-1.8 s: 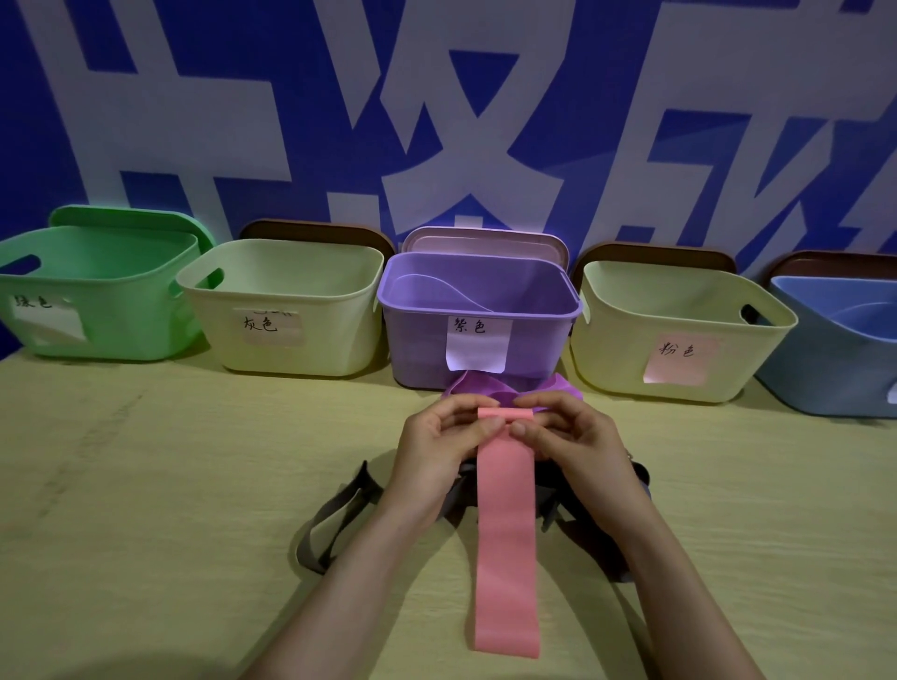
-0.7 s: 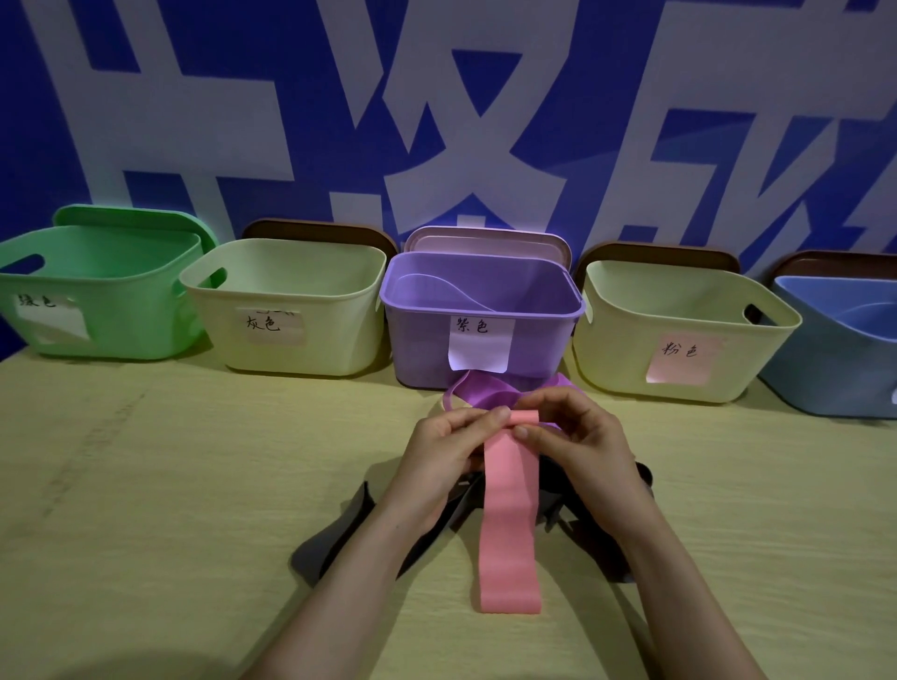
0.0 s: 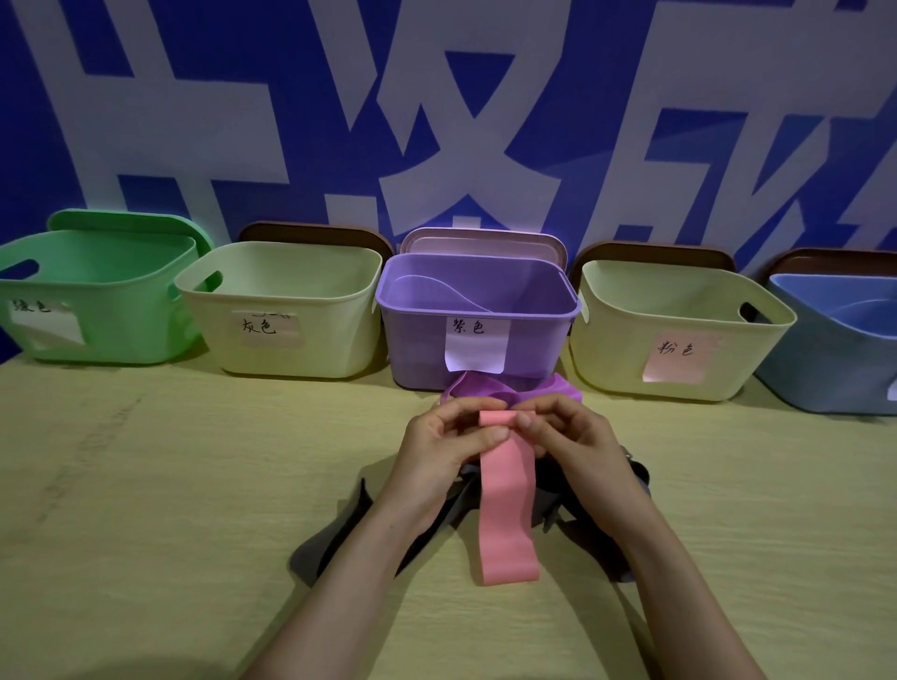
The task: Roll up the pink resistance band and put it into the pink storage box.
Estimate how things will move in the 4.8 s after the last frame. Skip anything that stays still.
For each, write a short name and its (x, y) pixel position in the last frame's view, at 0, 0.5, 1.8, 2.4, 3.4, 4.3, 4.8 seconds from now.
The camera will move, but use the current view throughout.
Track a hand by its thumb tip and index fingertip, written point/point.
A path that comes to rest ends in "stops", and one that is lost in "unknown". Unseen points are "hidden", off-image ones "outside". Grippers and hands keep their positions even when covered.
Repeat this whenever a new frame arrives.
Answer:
pink resistance band: (507, 495) (508, 481) (510, 465) (509, 459) (510, 448) (498, 426) (505, 425)
left hand: (508, 434)/(503, 405) (508, 434)/(513, 420) (511, 431)/(511, 416) (503, 414)/(506, 414) (510, 433)/(511, 419) (497, 419)/(494, 402) (505, 435)/(502, 398)
right hand: (521, 420)/(513, 417) (521, 429)/(518, 406) (527, 414)/(518, 407) (511, 429)/(517, 388) (527, 419)/(515, 408) (510, 436)/(511, 402) (520, 420)/(511, 419)

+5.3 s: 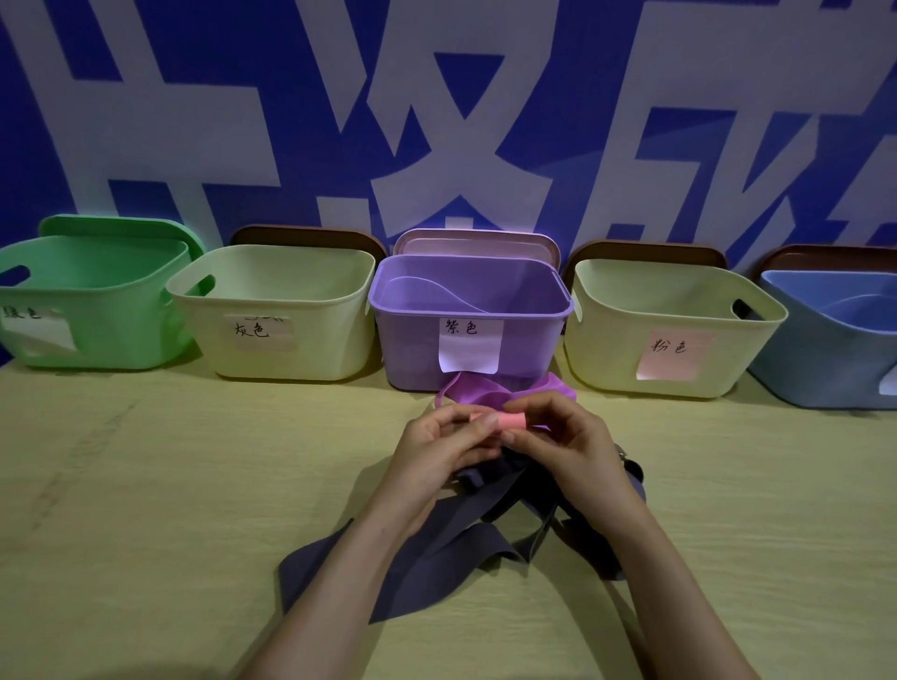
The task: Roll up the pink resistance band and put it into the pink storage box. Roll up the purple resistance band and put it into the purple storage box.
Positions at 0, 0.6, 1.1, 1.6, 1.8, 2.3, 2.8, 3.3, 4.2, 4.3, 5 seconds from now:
pink resistance band: (503, 422) (505, 428) (549, 319) (654, 153) (652, 211) (634, 326) (616, 353) (622, 333) (640, 246) hidden hidden
purple resistance band: (500, 390) (500, 390) (500, 390) (500, 390) (500, 390) (500, 390) (500, 390) (500, 390) (500, 390) (500, 390) (524, 418)
left hand: (494, 419)/(499, 414) (492, 440)/(496, 424) (537, 332)/(554, 301) (646, 154)/(657, 134) (650, 209)/(654, 197) (613, 316)/(610, 328) (628, 332)/(615, 341) (617, 308)/(620, 309) (495, 302)/(495, 301) (478, 350)/(478, 341) (498, 440)/(472, 422)
right hand: (504, 438)/(507, 410) (505, 443)/(503, 411) (558, 322)/(566, 297) (670, 128)/(679, 119) (669, 194)/(678, 183) (639, 312)/(646, 308) (619, 342)/(624, 350) (633, 323)/(630, 332) (564, 279)/(555, 259) (540, 338)/(534, 312) (571, 397)/(572, 402)

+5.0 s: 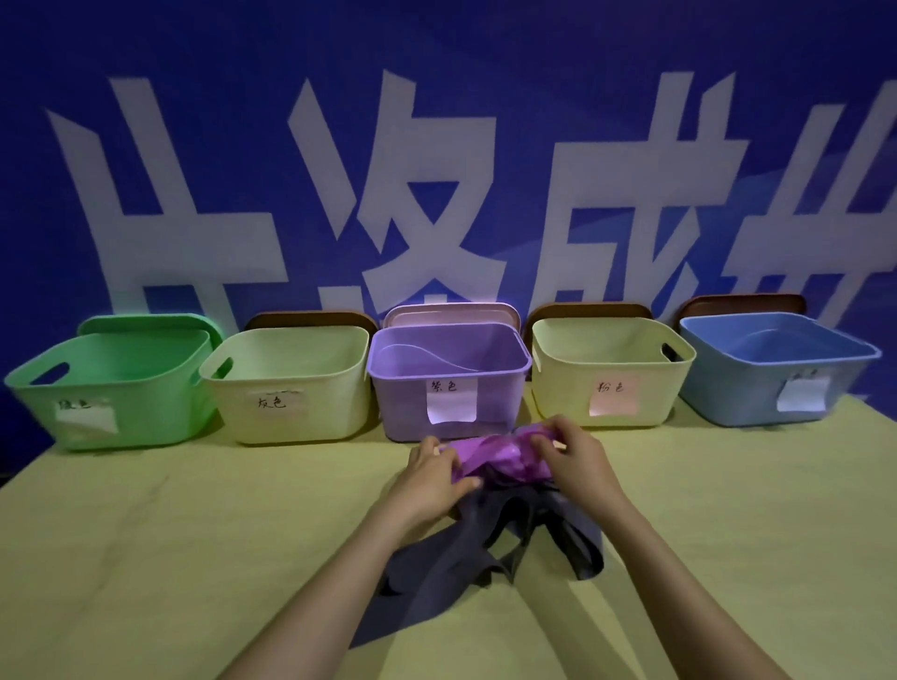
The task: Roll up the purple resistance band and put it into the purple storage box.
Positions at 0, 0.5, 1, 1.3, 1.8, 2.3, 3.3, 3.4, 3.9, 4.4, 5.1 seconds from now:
purple resistance band: (499, 456) (538, 400) (461, 359) (473, 389) (458, 391) (462, 381) (504, 386) (509, 396) (509, 565) (498, 596) (506, 555)
left hand: (479, 476)/(458, 462) (529, 371)/(503, 318) (466, 311)/(470, 328) (470, 320)/(480, 326) (457, 310)/(453, 331) (423, 402)/(437, 362) (499, 447)/(500, 429) (510, 464)/(504, 435) (500, 538)/(504, 525) (489, 483)/(456, 523) (499, 523)/(497, 511)
right hand: (532, 435)/(532, 440) (534, 267)/(530, 278) (519, 275)/(522, 281) (521, 239)/(500, 275) (494, 310)/(512, 268) (496, 280)/(485, 276) (535, 260)/(527, 260) (541, 260)/(531, 261) (506, 386)/(502, 387) (493, 455)/(490, 455) (487, 425)/(490, 427)

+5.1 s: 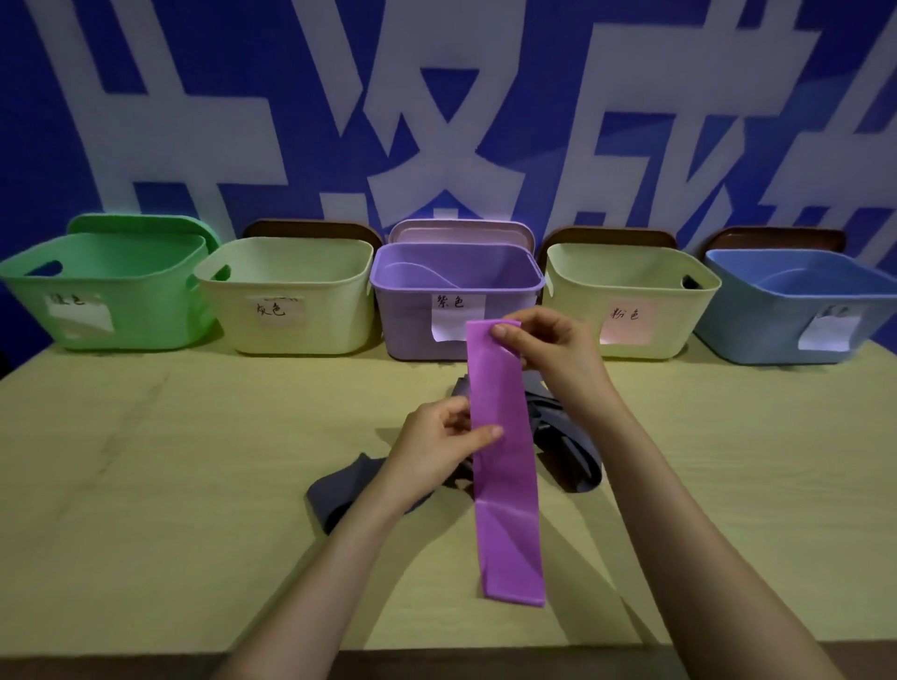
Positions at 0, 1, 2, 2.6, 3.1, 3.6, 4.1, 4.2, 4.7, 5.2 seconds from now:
purple resistance band: (505, 463) (454, 461) (455, 475) stops
left hand: (500, 429)/(498, 418) (448, 419)/(449, 419) (452, 364)/(455, 364) (454, 371)/(457, 369) (450, 370)/(453, 366) (452, 374)/(455, 364) (454, 367)/(456, 364) (453, 367)/(460, 368) (452, 374)/(451, 367) (456, 380)/(452, 364)
right hand: (494, 328)/(497, 329) (443, 340)/(444, 346) (457, 363)/(457, 364) (463, 367)/(455, 356) (459, 368)/(451, 355) (463, 370)/(455, 364) (460, 375)/(457, 361) (460, 373)/(457, 360) (458, 375)/(455, 360) (463, 370)/(455, 369)

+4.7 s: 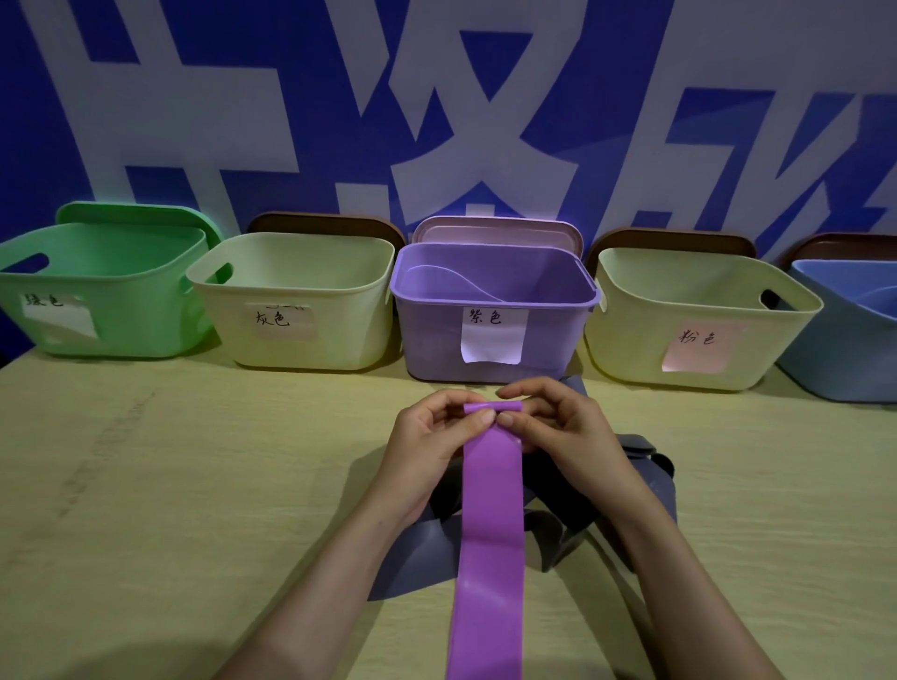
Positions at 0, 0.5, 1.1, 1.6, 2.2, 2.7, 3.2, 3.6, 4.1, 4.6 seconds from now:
purple resistance band: (491, 541) (492, 541) (492, 540) (487, 536) (496, 536) (498, 535) (498, 533) (494, 529) (495, 529) (490, 506)
left hand: (491, 414)/(489, 406) (497, 422)/(492, 402) (502, 430)/(499, 420) (484, 405)/(489, 408) (490, 413)/(484, 415) (500, 424)/(483, 413) (508, 433)/(500, 421) (482, 400)/(489, 405) (491, 424)/(481, 405) (500, 429)/(498, 416)
right hand: (499, 417)/(496, 398) (506, 410)/(495, 409) (499, 421)/(498, 404) (485, 435)/(495, 395) (484, 434)/(490, 414) (498, 415)/(493, 413) (500, 420)/(498, 403) (489, 425)/(494, 378) (496, 418)/(491, 401) (502, 421)/(501, 401)

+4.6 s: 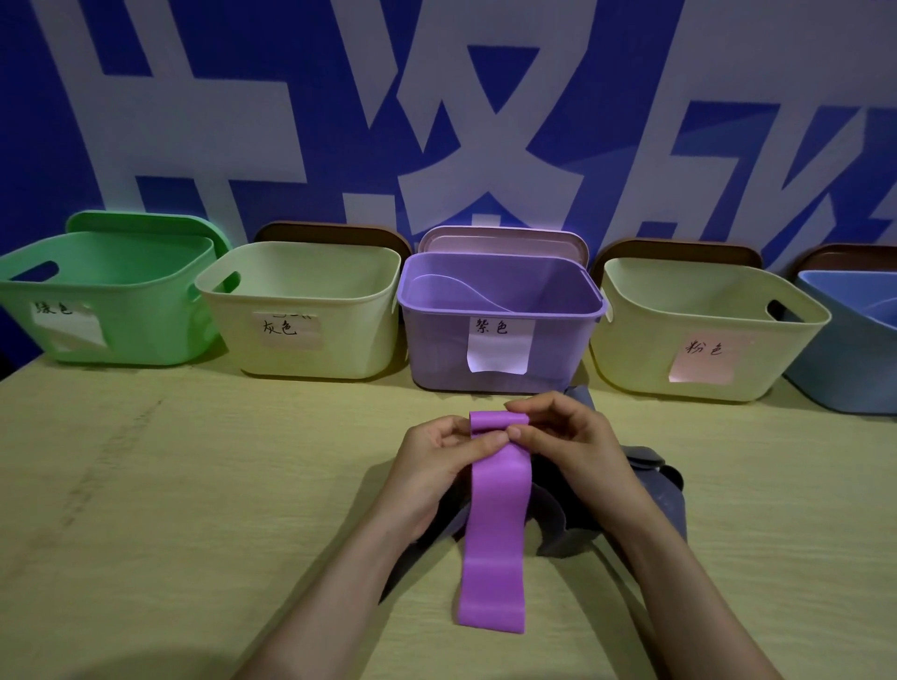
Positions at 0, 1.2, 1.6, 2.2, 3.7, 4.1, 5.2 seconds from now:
purple resistance band: (496, 519) (496, 497) (501, 490) (497, 477) (502, 460) (492, 446) (501, 428)
left hand: (507, 441)/(504, 426) (500, 441)/(488, 411) (500, 442)/(500, 423) (491, 419)/(493, 410) (489, 418)/(496, 417) (490, 418)/(482, 403) (487, 411)/(496, 410)
right hand: (508, 432)/(507, 412) (509, 422)/(496, 417) (507, 439)/(504, 410) (495, 443)/(498, 393) (500, 443)/(495, 403) (496, 439)/(491, 402) (507, 436)/(505, 410)

